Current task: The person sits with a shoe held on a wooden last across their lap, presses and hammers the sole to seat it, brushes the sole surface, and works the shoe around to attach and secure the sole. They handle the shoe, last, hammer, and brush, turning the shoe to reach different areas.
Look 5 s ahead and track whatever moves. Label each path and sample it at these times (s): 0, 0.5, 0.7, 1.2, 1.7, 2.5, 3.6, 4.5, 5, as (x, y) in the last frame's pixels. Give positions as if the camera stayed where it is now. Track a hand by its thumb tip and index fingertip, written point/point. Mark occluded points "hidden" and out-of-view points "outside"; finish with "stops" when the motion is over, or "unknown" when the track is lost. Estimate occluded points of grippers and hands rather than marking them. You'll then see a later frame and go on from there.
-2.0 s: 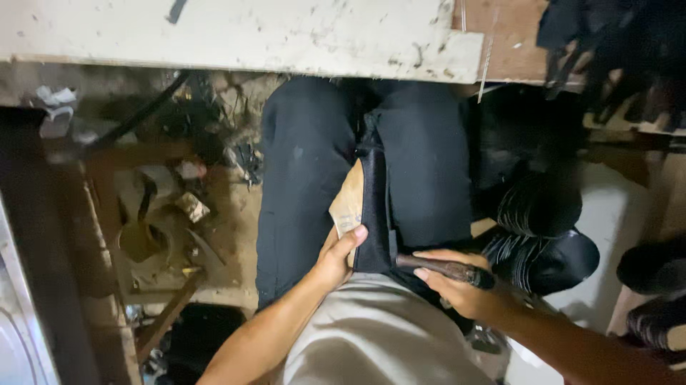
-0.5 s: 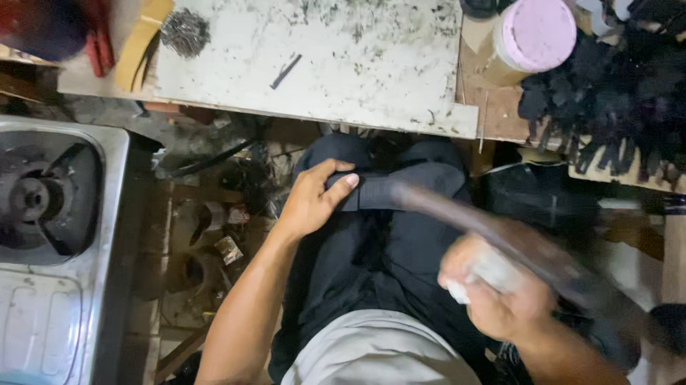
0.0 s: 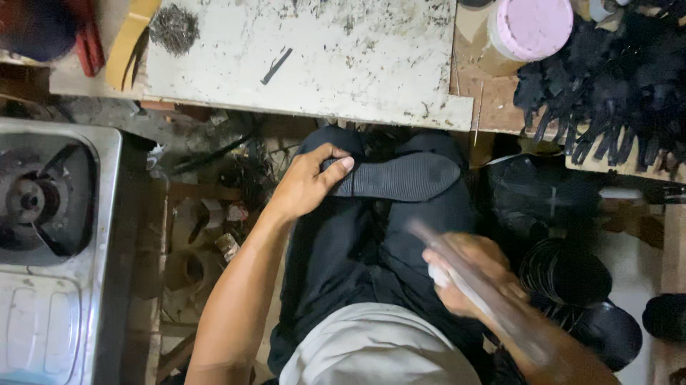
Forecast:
black soled shoe on wooden last: (391, 178) (392, 176) (395, 173) (401, 178) (398, 181) (396, 181) (380, 167) (370, 160) (379, 177)
hammer with white wrapped handle: (472, 283) (429, 222) (428, 222) (441, 224) (533, 291) (441, 212) (447, 233) (400, 184) (451, 206)
left hand: (349, 163)/(343, 159) (358, 167)/(345, 154) (376, 213)/(380, 143) (375, 208)/(381, 145) (377, 210)/(380, 146) (376, 208)/(378, 149) (352, 200)/(328, 148) (351, 194)/(324, 141) (356, 206)/(329, 155)
right hand: (411, 239)/(420, 227) (420, 239)/(430, 230) (418, 240)/(430, 230) (437, 253)/(443, 234) (484, 279)/(485, 261) (438, 230)/(449, 218) (387, 254)/(387, 237) (400, 219)/(407, 207) (439, 235)/(439, 218)

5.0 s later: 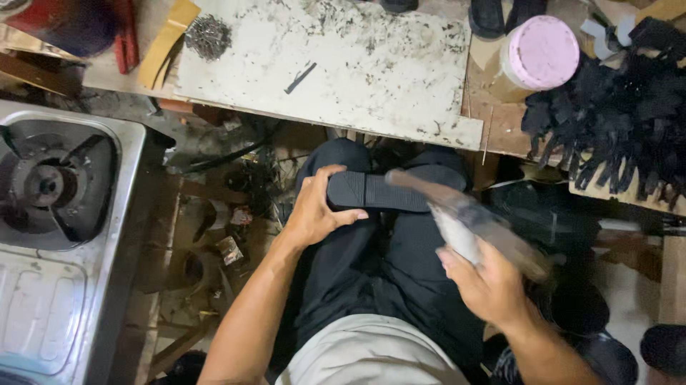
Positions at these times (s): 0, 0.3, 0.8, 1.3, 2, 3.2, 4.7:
black soled shoe on wooden last: (388, 191) (392, 184) (379, 200) (374, 201) (380, 215) (395, 214) (379, 239)
hammer with white wrapped handle: (456, 225) (459, 204) (429, 103) (415, 102) (424, 110) stops
left hand: (364, 218)/(341, 168) (361, 210)/(340, 162) (353, 202)/(341, 182) (344, 199)/(336, 187) (342, 220)/(330, 166) (366, 261)/(367, 229) (376, 257)/(373, 229)
right hand: (444, 251)/(445, 235) (454, 233)/(465, 222) (440, 140)/(452, 102) (433, 147)/(439, 117) (432, 215)/(430, 192) (408, 236)/(424, 185) (404, 253)/(400, 232)

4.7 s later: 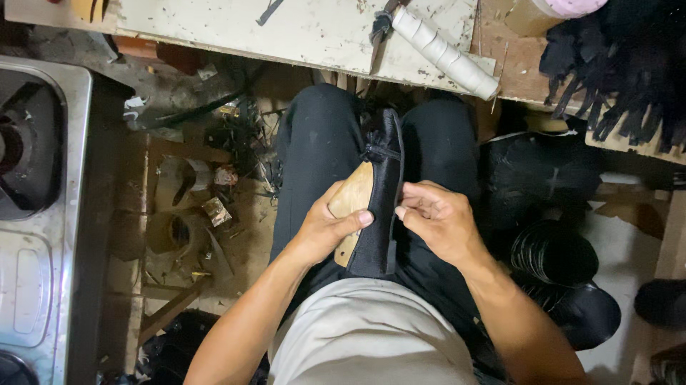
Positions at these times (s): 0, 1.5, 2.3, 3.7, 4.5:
black soled shoe on wooden last: (373, 198) (362, 194) (388, 194) (387, 200) (384, 194)
hammer with white wrapped handle: (429, 43) (429, 43) (409, 41) (468, 259) (463, 229)
left hand: (369, 217)/(366, 187) (358, 208)/(355, 183) (394, 208)/(386, 189) (391, 225)/(383, 205) (394, 227)/(380, 205)
right hand: (401, 212)/(396, 189) (408, 250)/(396, 218) (422, 66)/(420, 30) (444, 253)/(450, 264) (433, 233)/(436, 238)

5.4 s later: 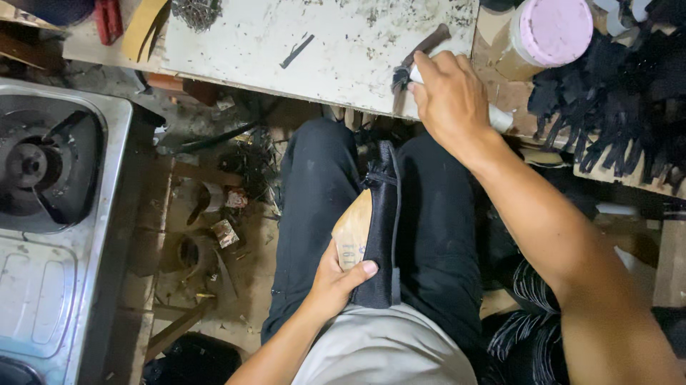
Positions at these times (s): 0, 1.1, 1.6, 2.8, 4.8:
black soled shoe on wooden last: (373, 227) (390, 229) (412, 257) (406, 216) hidden
hammer with white wrapped handle: (427, 81) (440, 91) stops
left hand: (372, 266)/(363, 229) (387, 281)/(375, 241) (376, 271)/(391, 265) (372, 263)/(373, 231) outside
right hand: (413, 88)/(416, 53) (438, 229)/(434, 197) (477, 277)/(465, 231) (497, 213)/(466, 188) (423, 225)/(423, 213)

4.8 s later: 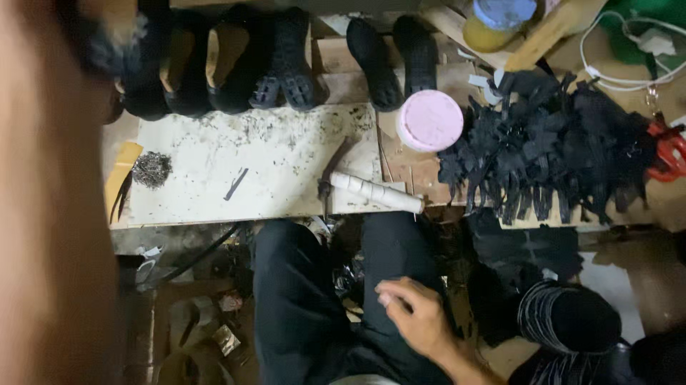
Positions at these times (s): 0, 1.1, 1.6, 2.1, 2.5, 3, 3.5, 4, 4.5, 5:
black shoe on last with tan bottom strip: (116, 37) (331, 315) (375, 323) (340, 319) (340, 319) (316, 329) (374, 311) (359, 321) (355, 329) (359, 331)
black rubber sole: hidden hidden hidden outside outside (445, 313) (472, 317) (400, 371) (383, 366) (380, 373)
left hand: (123, 79)/outside (334, 349)/(323, 296) (359, 360)/(362, 303) outside outside (385, 380)/(383, 340) (374, 318)/(346, 257) (318, 301)/(343, 280) (329, 314)/(353, 286) (347, 342)/(351, 299)
right hand: (385, 297)/(382, 285) (428, 203)/(428, 189) (416, 196)/(419, 182) (398, 207)/(401, 199) (384, 276)/(380, 260) (471, 314)/(411, 277) (485, 329)/(468, 296) (399, 367)/(391, 341) (379, 358)/(375, 344) (380, 365)/(379, 352)

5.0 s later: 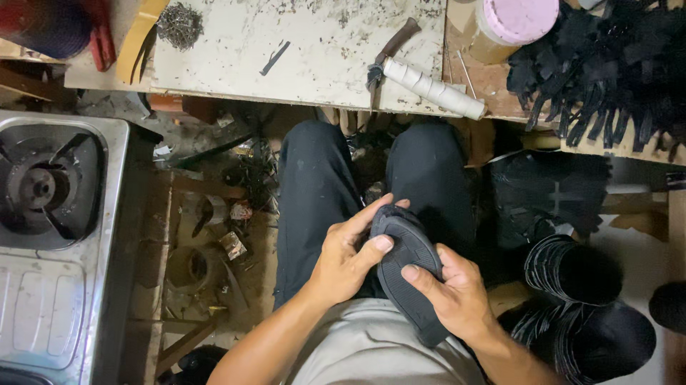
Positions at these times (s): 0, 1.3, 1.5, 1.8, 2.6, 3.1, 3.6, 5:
black shoe on last with tan bottom strip: (386, 241) (372, 256) (373, 259) (374, 262) (373, 265) (372, 264) (393, 220) (375, 230)
black rubber sole: (413, 273) (384, 295) (382, 296) (379, 296) (367, 303) (367, 297) (404, 246) (387, 229)
left hand: (386, 236)/(392, 199) (359, 264)/(361, 245) (358, 263)/(360, 251) (356, 275)/(362, 248) (352, 278)/(346, 262) (335, 272)/(330, 260) (356, 272)/(350, 248) (378, 241)/(371, 220)
right hand: (407, 270)/(406, 261) (382, 294)/(398, 305) (380, 296)/(398, 307) (377, 294)/(397, 304) (365, 298)/(389, 303) (390, 306)/(396, 294) (422, 230)/(419, 198) (384, 206)/(374, 167)

